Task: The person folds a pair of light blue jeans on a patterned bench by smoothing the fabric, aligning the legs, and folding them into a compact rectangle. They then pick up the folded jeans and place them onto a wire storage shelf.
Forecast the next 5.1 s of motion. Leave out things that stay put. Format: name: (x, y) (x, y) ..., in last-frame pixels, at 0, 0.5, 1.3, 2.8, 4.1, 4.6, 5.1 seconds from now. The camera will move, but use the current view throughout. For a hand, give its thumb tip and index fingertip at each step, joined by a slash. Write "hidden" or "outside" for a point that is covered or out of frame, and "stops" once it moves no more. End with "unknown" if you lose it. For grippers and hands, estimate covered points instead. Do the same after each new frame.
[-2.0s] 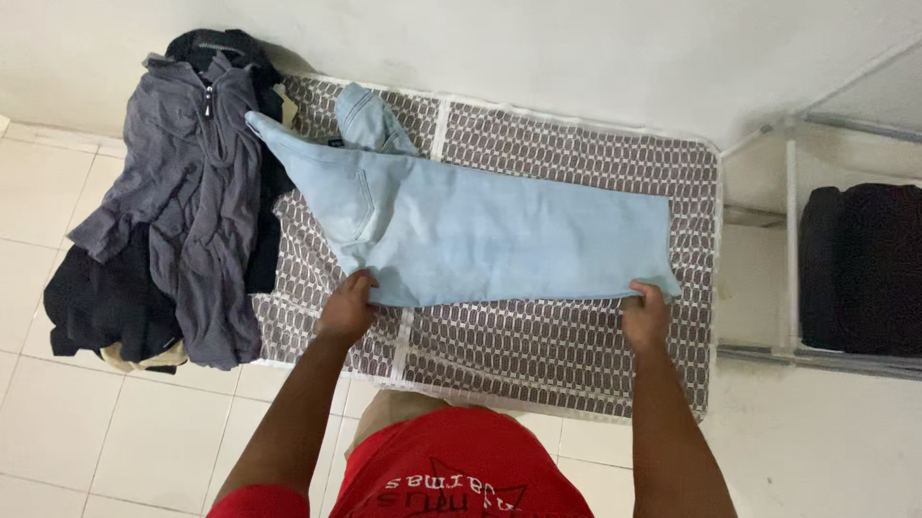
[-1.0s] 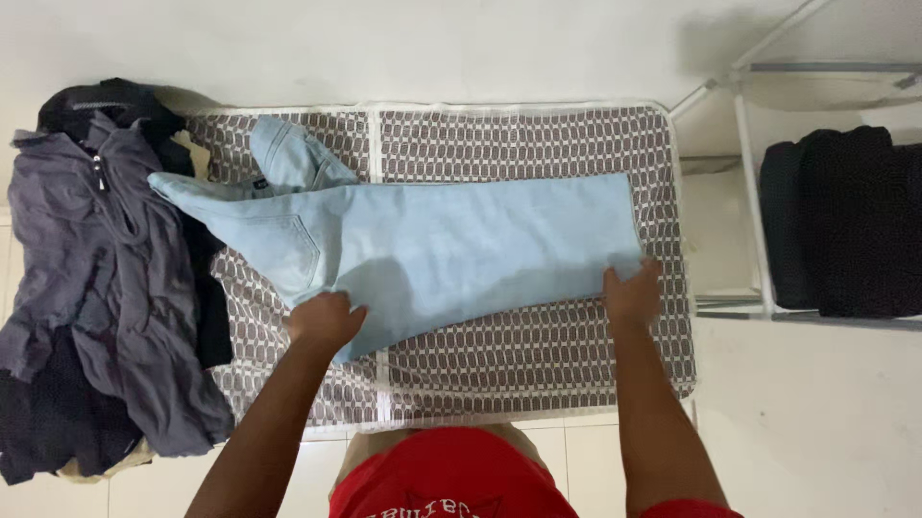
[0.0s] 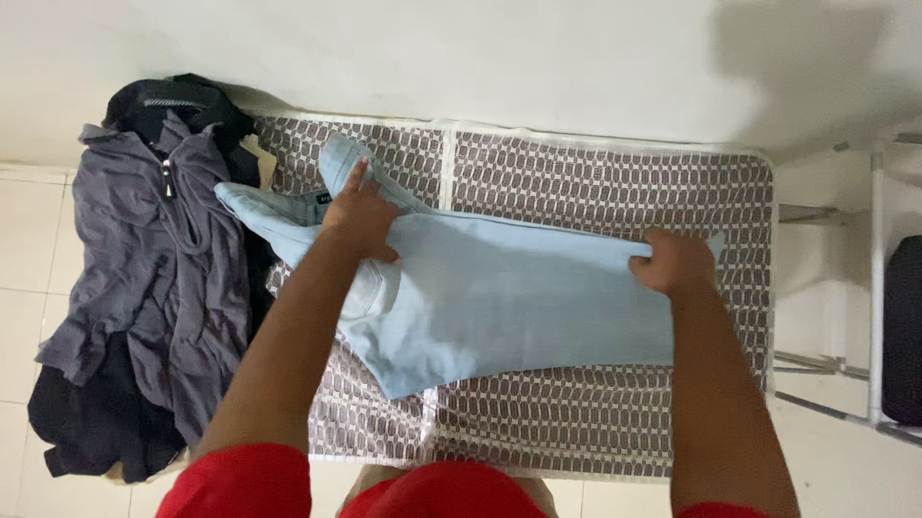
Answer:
light blue jeans: (483, 295) (500, 295) (515, 297) (498, 272) (539, 290) (517, 262) (527, 267)
left hand: (392, 268)/(392, 216) (366, 232)/(345, 193) (321, 222)/(336, 232) (291, 258)/(262, 265) (406, 235)/(383, 202) (400, 174)/(390, 161) (506, 248)/(476, 211)
right hand: (631, 261)/(649, 255) (692, 271)/(716, 259) (493, 228)/(495, 198) (338, 176)/(348, 158) (481, 238)/(486, 205) (533, 193)/(536, 190) (553, 227)/(574, 205)

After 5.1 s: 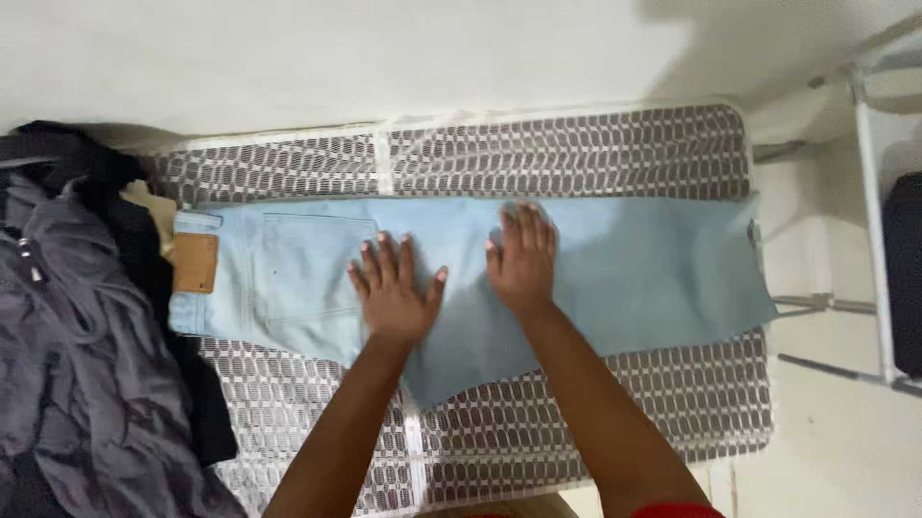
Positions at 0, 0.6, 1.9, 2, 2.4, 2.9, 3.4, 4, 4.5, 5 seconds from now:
light blue jeans: (468, 288) (510, 295) (515, 289) (511, 288) (506, 285) (501, 283) (493, 279) (491, 281) (482, 284) (486, 278)
left hand: (441, 273)/(402, 236) (498, 289)/(463, 243) (634, 361)/(609, 295) (630, 358)/(608, 294) (632, 359)/(613, 299) (638, 363)/(614, 300) (642, 359)/(627, 292) (630, 361)/(610, 298) (622, 339)/(598, 289) (417, 235)/(370, 191)
right hand: (489, 238)/(506, 210) (626, 279)/(648, 254) (760, 332)/(761, 331) (762, 336)/(764, 336) (705, 305)/(713, 293) (701, 235)/(699, 199) (716, 231)/(726, 220) (633, 268)/(652, 233) (674, 266)/(720, 238) (671, 261)/(713, 233)

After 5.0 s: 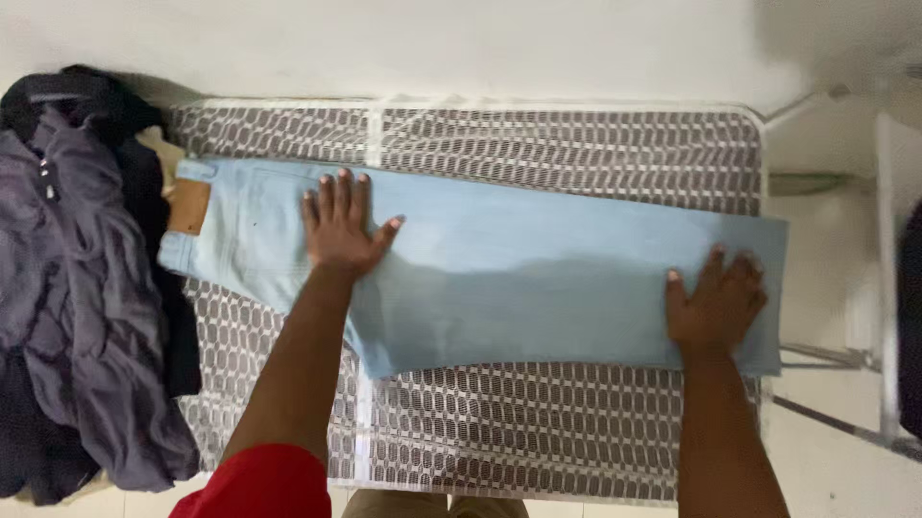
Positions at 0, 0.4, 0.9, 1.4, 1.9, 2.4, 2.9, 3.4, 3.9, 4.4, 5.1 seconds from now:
light blue jeans: (468, 270) (467, 266) (452, 279) (453, 286) (448, 283) (465, 273) (466, 271) (461, 268) (458, 269) (465, 270) (467, 272)
left hand: (400, 220)/(361, 173) (361, 213)/(309, 163) (330, 319)/(284, 285) (319, 321)/(276, 288) (371, 360)/(361, 338) (373, 309)/(370, 306) (377, 299)/(363, 298) (384, 307)/(359, 303) (428, 338)/(408, 294) (444, 329)/(411, 282) (447, 333)/(409, 281)
right hand: (673, 273)/(726, 248) (670, 273)/(720, 246) (456, 316)/(469, 286) (362, 400)/(358, 337) (391, 352)/(394, 345) (460, 330)/(472, 333) (461, 322)/(481, 326) (467, 315)/(495, 322) (474, 308)/(500, 318) (538, 325)/(558, 343) (704, 369)/(726, 381)

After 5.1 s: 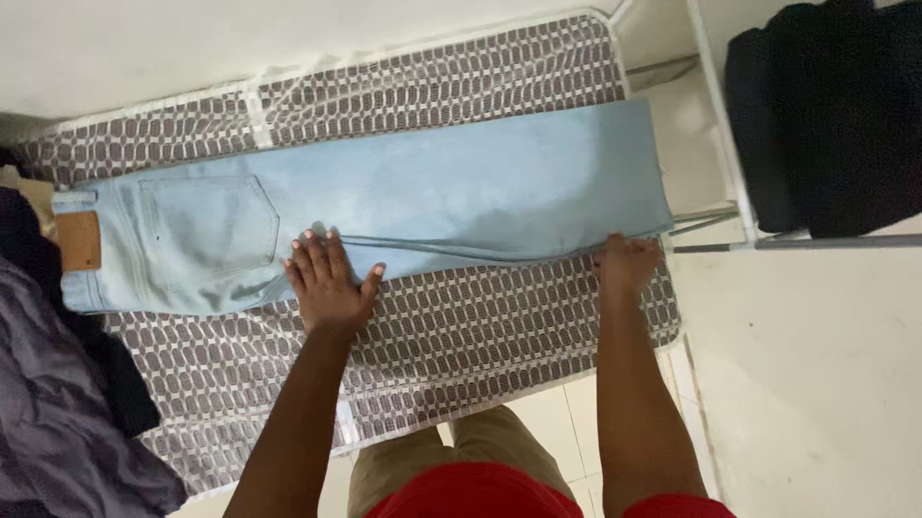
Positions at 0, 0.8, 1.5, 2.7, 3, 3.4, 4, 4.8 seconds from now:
light blue jeans: (382, 206) (367, 208) (294, 217) (284, 210) (283, 210) (280, 207) stops
left hand: (379, 266)/(328, 230) (362, 263)/(319, 236) (347, 276)/(319, 239) (314, 279)/(287, 235) (288, 262)/(285, 238) (326, 236)/(307, 207) stops
right hand: (612, 233)/(633, 237) (609, 193)/(622, 195) (385, 282)/(384, 254) (333, 283)/(310, 242) (320, 276)/(298, 233) (334, 268)/(321, 231) (329, 198)/(323, 159) (393, 153)/(407, 108)

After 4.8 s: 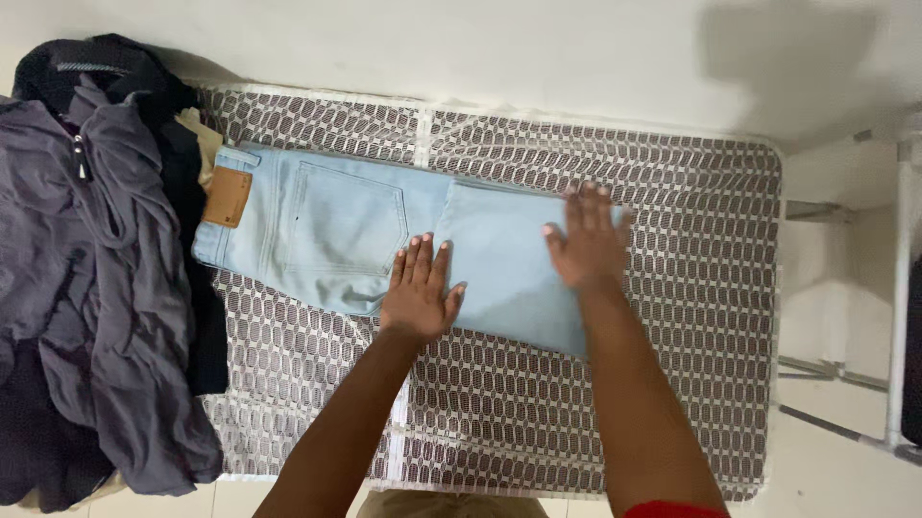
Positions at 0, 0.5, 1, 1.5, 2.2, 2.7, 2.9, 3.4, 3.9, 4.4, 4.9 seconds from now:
light blue jeans: (425, 233) (422, 242) (420, 248) (421, 248) (419, 244) (389, 242) (372, 244) stops
left hand: (459, 285)/(443, 242) (454, 287)/(438, 245) (497, 288)/(488, 240) (511, 267)/(493, 216) (515, 271)/(511, 210) (494, 246)/(492, 196) (458, 213)/(457, 168) (434, 277)/(422, 262) (428, 288)/(416, 266) (446, 291)/(415, 261) (449, 287)/(435, 263)
right hand: (543, 226)/(570, 188) (536, 304)/(574, 268) (532, 308)/(567, 270) (561, 318)/(617, 302) (545, 325)/(567, 316) (477, 341)/(480, 298) (468, 348)/(456, 297) (451, 338)/(437, 303) (471, 258)/(479, 213) (484, 211)/(477, 166) (478, 215)/(473, 185)

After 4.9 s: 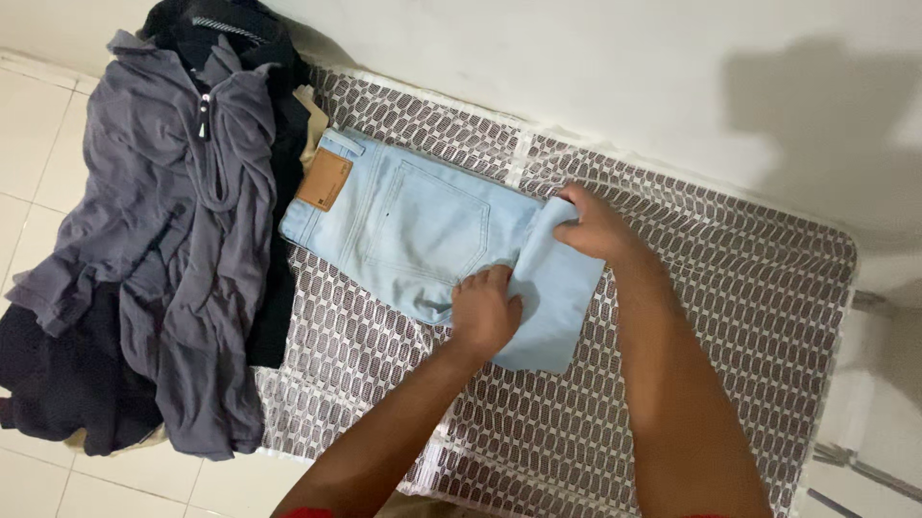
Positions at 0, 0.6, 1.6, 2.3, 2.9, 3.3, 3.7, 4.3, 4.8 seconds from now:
light blue jeans: (447, 248) (448, 247) (439, 241) (448, 239) (445, 240) (452, 245) (511, 261) (474, 242) (469, 247)
left hand: (516, 300)/(506, 273) (536, 299)/(512, 271) (475, 302)/(445, 267) (488, 309)/(464, 262) (482, 305)/(460, 259) (483, 298)/(463, 256) (408, 263)/(358, 235) (391, 270)/(386, 264) (391, 261)/(392, 275)
right hand: (558, 234)/(557, 203) (582, 239)/(567, 224) (505, 207)/(505, 174) (497, 276)/(527, 236) (542, 292)/(572, 278) (553, 289)/(557, 272) (582, 272)/(587, 242) (391, 267)/(433, 210) (404, 267)/(420, 224)

